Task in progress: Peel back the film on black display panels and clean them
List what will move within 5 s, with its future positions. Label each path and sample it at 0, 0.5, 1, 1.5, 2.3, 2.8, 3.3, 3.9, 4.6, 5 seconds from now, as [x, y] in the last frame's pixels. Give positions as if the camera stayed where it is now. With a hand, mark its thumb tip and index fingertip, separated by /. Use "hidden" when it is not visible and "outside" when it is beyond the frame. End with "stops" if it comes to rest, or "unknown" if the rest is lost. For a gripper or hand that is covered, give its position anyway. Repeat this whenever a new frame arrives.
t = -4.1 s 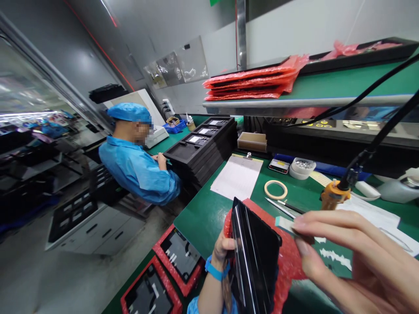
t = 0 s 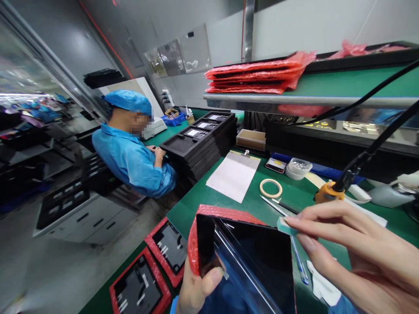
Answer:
black display panel with film and red bubble wrap: [247, 266] [250, 262] [250, 256] [242, 252] [241, 258] [243, 254] [241, 256] [243, 258] [246, 256] [247, 252]
small green and white eraser: [287, 227] [293, 223] [302, 212] [291, 216] [281, 220] [290, 211] [274, 215] [278, 213] [279, 221] [277, 205]
left hand: [218, 260]/[208, 229] [220, 254]/[203, 221] [224, 249]/[202, 218] [214, 244]/[197, 219] [214, 247]/[207, 223] [216, 247]/[209, 221] [221, 247]/[224, 230] [221, 249]/[224, 224] [227, 248]/[226, 230] [227, 246]/[228, 219]
right hand: [300, 226]/[288, 224] [304, 225]/[298, 226] [310, 215]/[310, 210] [289, 233]/[296, 207] [282, 223]/[281, 218] [289, 216]/[286, 208] [291, 222]/[275, 214] [289, 218]/[275, 212] [292, 219]/[281, 215] [291, 214]/[281, 206]

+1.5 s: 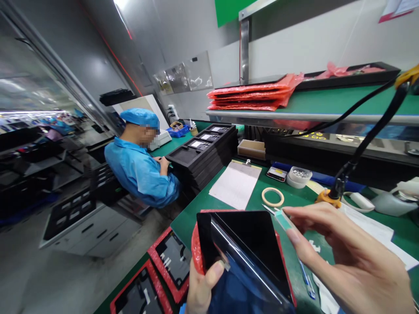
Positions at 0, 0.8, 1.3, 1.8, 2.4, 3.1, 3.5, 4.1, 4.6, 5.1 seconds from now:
black display panel with film and red bubble wrap: [244, 262] [242, 267] [244, 262] [243, 265] [245, 266] [247, 264] [248, 260] [242, 265] [237, 268] [236, 272]
small green and white eraser: [283, 221] [274, 225] [282, 216] [269, 220] [272, 218] [273, 226] [271, 211] [288, 232] [278, 231] [277, 234]
left hand: [216, 253]/[200, 228] [216, 255]/[210, 232] [218, 254]/[211, 230] [223, 255]/[226, 238] [223, 257]/[226, 233] [228, 256]/[228, 238] [229, 253]/[230, 228] unknown
right hand: [281, 236]/[289, 213] [276, 228]/[274, 222] [282, 221]/[278, 213] [285, 227]/[268, 219] [283, 223]/[268, 216] [285, 224]/[273, 219] [284, 219]/[273, 211] [291, 237]/[288, 228] [287, 229]/[281, 226] [291, 232]/[284, 236]

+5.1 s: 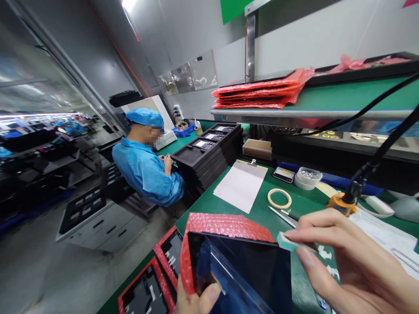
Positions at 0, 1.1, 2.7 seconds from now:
black display panel with film and red bubble wrap: [241, 277] [235, 281] [234, 272]
left hand: [208, 268]/[188, 244] [208, 269]/[193, 258] [201, 263]/[196, 248]
right hand: [302, 240]/[294, 245] [299, 239]/[296, 251] [267, 252]/[288, 247]

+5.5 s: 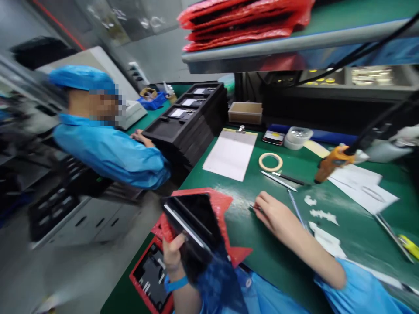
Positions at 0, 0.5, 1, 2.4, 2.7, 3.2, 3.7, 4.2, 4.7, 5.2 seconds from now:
black display panel with film and red bubble wrap: hidden hidden [216, 246] [217, 262] [216, 265] [220, 266] [223, 272] [226, 273] [226, 274] [226, 269]
small green and white eraser: [253, 208] [263, 219] stops
white cleaning cloth: [327, 242] [330, 242] [283, 240] [268, 255] [286, 267] [283, 279] [299, 286] [306, 287] [315, 290] [290, 252]
right hand: [255, 207]/[255, 216] [323, 238]/[323, 235] [270, 232]/[276, 222] [267, 225]/[254, 225] [292, 245]/[280, 224] [273, 241]/[275, 246] [280, 257]/[299, 264] [276, 260]/[301, 268] [282, 262]/[304, 272] [257, 235]/[279, 243]

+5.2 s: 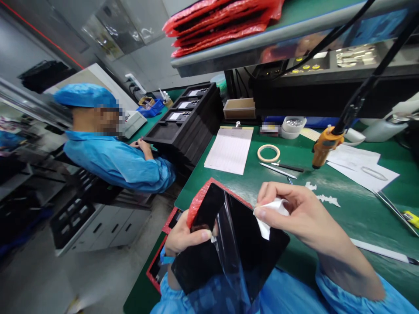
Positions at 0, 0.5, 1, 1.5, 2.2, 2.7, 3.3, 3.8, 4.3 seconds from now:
black display panel with film and red bubble wrap: [227, 248] [227, 246] [231, 248] [235, 249] [238, 253] [230, 249] [227, 247] [232, 248] [226, 218]
white cleaning cloth: [268, 215] [301, 244] [287, 234] [297, 206] [270, 225] [324, 265] [283, 238] [280, 213] [331, 198]
right hand: [248, 212]/[271, 219] [279, 231]/[308, 243] [277, 224]/[289, 237] [293, 197]/[296, 201] [264, 214]/[260, 221] [313, 269]/[312, 258] [276, 227]/[281, 236] [279, 202]/[283, 209] [324, 184]/[327, 190]

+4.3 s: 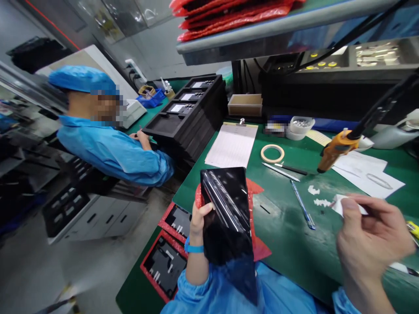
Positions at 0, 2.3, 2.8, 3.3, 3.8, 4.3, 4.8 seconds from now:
black display panel with film and red bubble wrap: [227, 218] [260, 239] [258, 237] [255, 238] [255, 227] [261, 226] [261, 230]
left hand: [212, 201]/[210, 191] [236, 231]/[235, 223] [235, 223]/[233, 201] [225, 227]/[224, 204] [232, 211]/[231, 191] [240, 214]/[244, 198] [240, 216]/[247, 203]

